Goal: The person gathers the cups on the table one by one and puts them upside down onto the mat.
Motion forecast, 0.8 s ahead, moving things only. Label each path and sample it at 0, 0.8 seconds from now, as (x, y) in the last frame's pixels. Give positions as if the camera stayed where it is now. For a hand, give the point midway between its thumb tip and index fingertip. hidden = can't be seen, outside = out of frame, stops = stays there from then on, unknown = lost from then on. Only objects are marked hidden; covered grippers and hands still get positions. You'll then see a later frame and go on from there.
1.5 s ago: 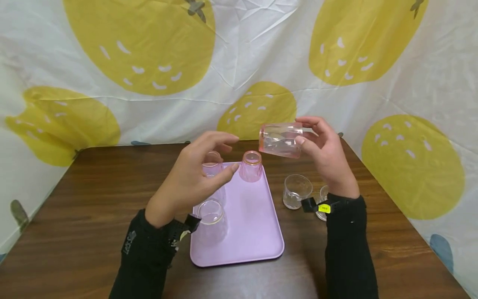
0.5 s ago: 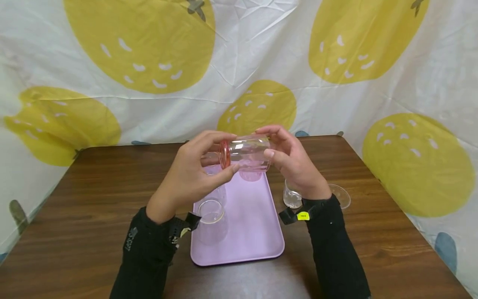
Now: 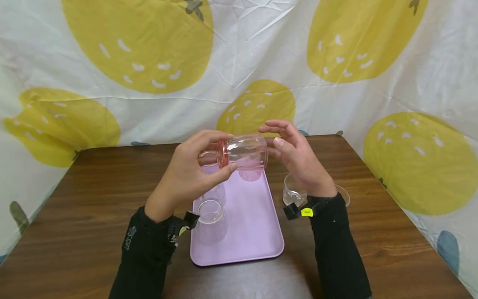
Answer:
right hand: (263, 133) (274, 127)

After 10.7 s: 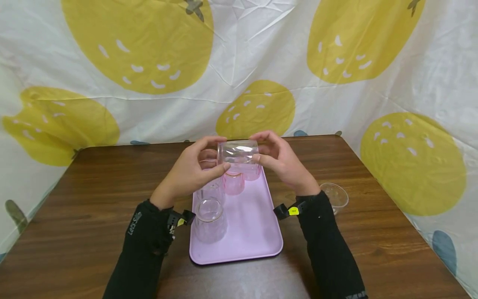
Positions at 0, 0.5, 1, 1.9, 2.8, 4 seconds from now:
clear glass cup: (238, 154) (236, 155) (234, 153) (243, 161) (257, 172) (258, 186)
left hand: (225, 154) (224, 154) (222, 154) (237, 158) (252, 167) (256, 177)
right hand: (248, 149) (246, 150) (252, 141) (279, 129) (281, 129) (282, 132)

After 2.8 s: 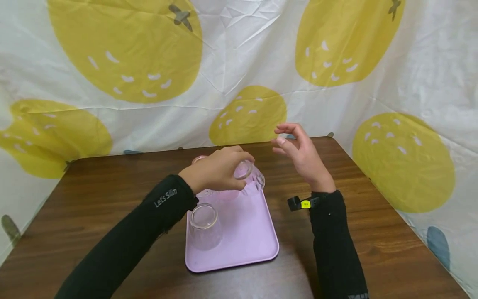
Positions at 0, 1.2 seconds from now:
clear glass cup: (249, 176) (252, 190)
left hand: (245, 172) (250, 181)

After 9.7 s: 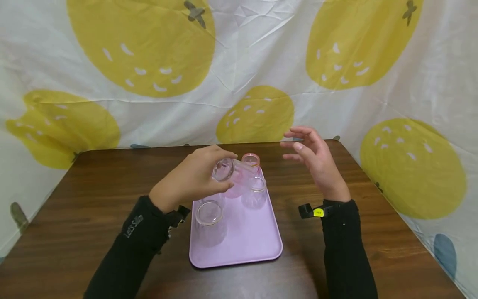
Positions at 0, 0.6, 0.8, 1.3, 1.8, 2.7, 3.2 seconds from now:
clear glass cup: (234, 173) (240, 187) (240, 192) (239, 204) (239, 208) (240, 211) (239, 212)
left hand: (231, 170) (237, 181) (237, 184) (237, 193) (239, 196) (239, 203) (240, 204)

